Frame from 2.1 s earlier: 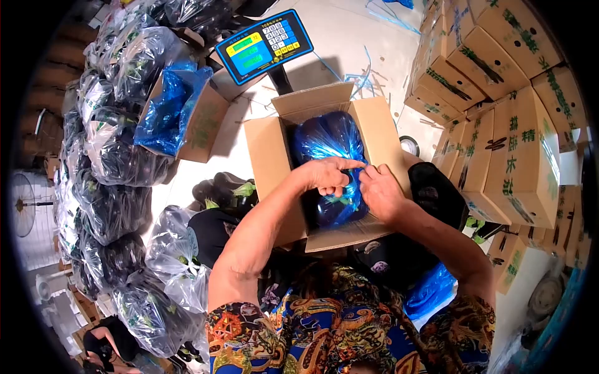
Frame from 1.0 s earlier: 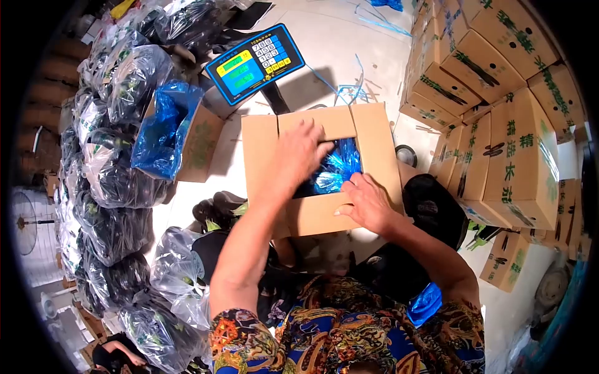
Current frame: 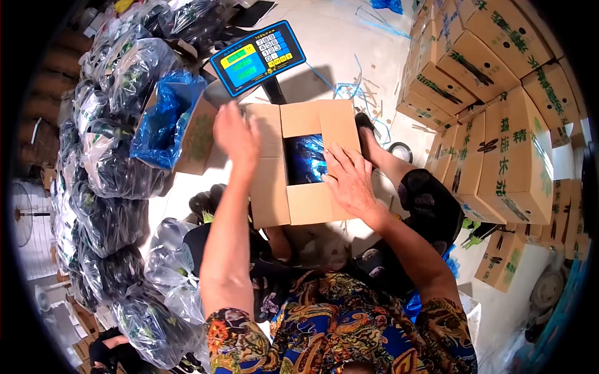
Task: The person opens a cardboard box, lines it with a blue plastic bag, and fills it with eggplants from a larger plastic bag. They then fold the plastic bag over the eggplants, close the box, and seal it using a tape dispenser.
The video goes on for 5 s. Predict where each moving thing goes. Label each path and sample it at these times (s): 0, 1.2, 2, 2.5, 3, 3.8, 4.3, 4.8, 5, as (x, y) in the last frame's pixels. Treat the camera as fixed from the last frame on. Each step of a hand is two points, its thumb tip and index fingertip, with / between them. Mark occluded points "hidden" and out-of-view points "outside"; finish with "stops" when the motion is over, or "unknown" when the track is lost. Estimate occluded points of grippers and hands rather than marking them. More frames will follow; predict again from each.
brown cardboard box with green print: (314, 164) (323, 166) (320, 168) (319, 168) (321, 158) (319, 153) stops
yellow tape dispenser with tape roll: hidden hidden hidden hidden (398, 233) (398, 233) (397, 226) (442, 147) (434, 137)
left hand: (252, 117)/(235, 102) (318, 127)/(308, 102) (317, 119)/(309, 98) (316, 116)/(309, 103) (316, 115)/(309, 99) (301, 129)/(299, 112) (346, 140)/(344, 126) (417, 179)/(415, 155) (407, 173)/(400, 131)
right hand: (327, 179)/(329, 153) (322, 119)/(318, 100) (323, 116)/(324, 99) (338, 108)/(338, 92) (402, 164)/(411, 161) (408, 186)/(412, 190) (396, 234)/(401, 235) (455, 169)/(436, 144) (426, 170)/(426, 131)

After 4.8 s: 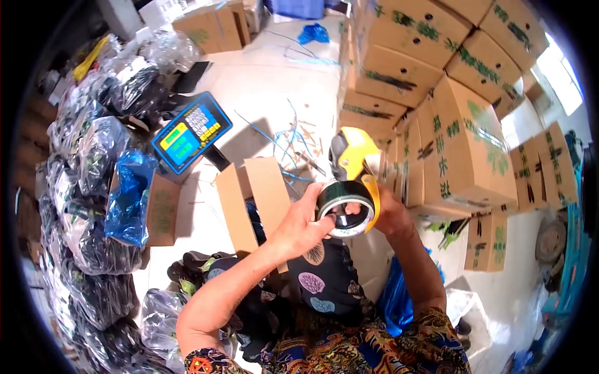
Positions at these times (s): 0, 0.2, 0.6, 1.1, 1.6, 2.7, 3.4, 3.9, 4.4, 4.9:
brown cardboard box with green print: (255, 206) (255, 206) (255, 206) (255, 206) (255, 206) (264, 215) (253, 213) (253, 215) (251, 208) (262, 214)
yellow tape dispenser with tape roll: (353, 182) (337, 177) (293, 189) (250, 206) (255, 206) (260, 206) (259, 205) (268, 205) (319, 199) (312, 204)
left hand: (333, 221)/(331, 197) (318, 220)/(307, 180) (262, 187)/(273, 190) (221, 198)/(228, 205) (184, 226)/(190, 233) (244, 225)/(242, 220) (262, 165)/(273, 151) (279, 165)/(277, 163) (273, 162)/(275, 156) (243, 213)/(258, 214)
right hand: (371, 199)/(351, 179) (336, 212)/(332, 173) (295, 217)/(304, 180) (268, 217)/(256, 186) (272, 212)/(263, 189) (277, 210)/(263, 190) (279, 209)/(266, 188) (289, 206)/(275, 188) (333, 206)/(321, 186) (323, 213)/(313, 192)

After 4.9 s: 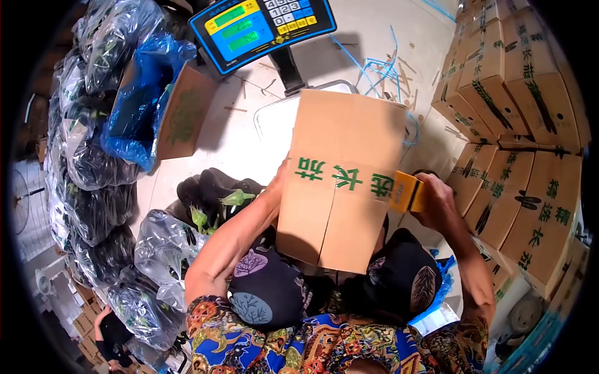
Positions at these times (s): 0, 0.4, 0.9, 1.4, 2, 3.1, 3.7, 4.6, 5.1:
brown cardboard box with green print: (341, 178) (327, 166) (303, 163) (307, 162) (328, 168) (277, 146) (274, 150) (344, 168) (330, 179)
yellow tape dispenser with tape roll: (408, 193) (345, 175) (305, 167) (383, 188) (389, 189) (339, 171) (383, 187) (455, 149) (390, 164)
left hand: (303, 152)/(320, 158) (263, 128)/(283, 133) (262, 127)/(260, 114) (261, 126)/(264, 127) (278, 122)/(304, 128) (231, 109)/(234, 126) (230, 106)/(234, 122) (360, 184)/(366, 134) (271, 190)/(281, 197)
right hand: (412, 205)/(418, 178) (376, 196)/(375, 161) (337, 189)/(337, 152) (388, 204)/(394, 177) (396, 200)/(408, 175) (353, 192)/(362, 162) (391, 203)/(399, 189) (465, 150)/(450, 136) (392, 163)/(382, 153)

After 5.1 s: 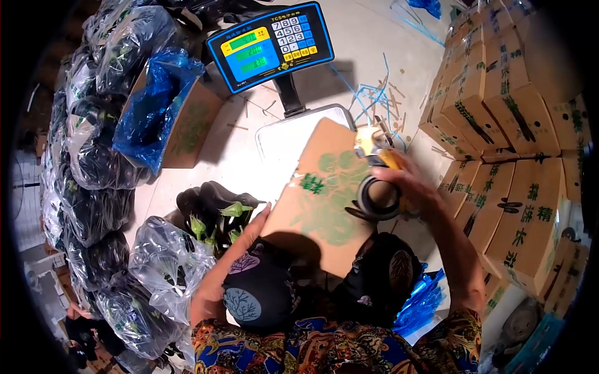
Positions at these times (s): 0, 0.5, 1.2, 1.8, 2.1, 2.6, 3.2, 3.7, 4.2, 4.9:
brown cardboard box with green print: (323, 196) (319, 173) (346, 189) (346, 189) (346, 189) (346, 189) (346, 189) (343, 192) (335, 191) (344, 195)
yellow tape dispenser with tape roll: (377, 174) (418, 193) (400, 179) (345, 187) (321, 195) (310, 185) (316, 183) (322, 183) (326, 182) (433, 220)
left hand: (269, 203)/(277, 211) (236, 141)/(242, 136) (317, 135)/(341, 146) (318, 165)/(329, 180) (294, 173)/(300, 177) (219, 151)/(219, 166) (279, 166)/(277, 170) (283, 149)/(284, 142) (302, 138)/(287, 120) (298, 140)/(291, 123)
right hand: (378, 172)/(371, 166) (432, 196)/(409, 177) (387, 213)/(409, 169) (355, 212)/(370, 168) (334, 227)/(358, 191) (324, 214)/(344, 182) (326, 204)/(334, 171) (330, 204)/(337, 170) (344, 204)/(352, 173) (436, 235)/(448, 212)

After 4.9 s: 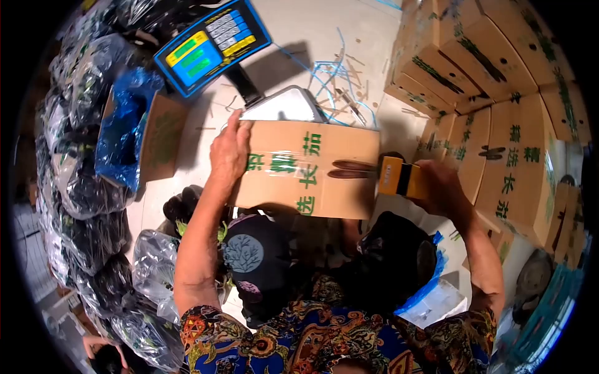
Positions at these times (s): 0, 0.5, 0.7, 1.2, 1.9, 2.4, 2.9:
brown cardboard box with green print: (307, 170) (301, 170) (288, 171) (287, 170) (319, 174) (303, 179) (293, 182)
yellow tape dispenser with tape roll: (401, 178) (383, 182) (368, 183) (388, 194) (388, 185) (391, 202) (394, 219)
left hand: (247, 126)/(240, 113) (240, 122)/(233, 108) (227, 119)/(219, 108) (227, 117)/(223, 106) (268, 120)/(255, 108) (233, 116)/(257, 113) unknown
right hand: (410, 193)/(417, 167) (382, 198)/(391, 171) (363, 198)/(373, 173) (390, 207)/(396, 188) (368, 192)/(369, 186) (381, 184)/(382, 169) (350, 170)/(360, 161)

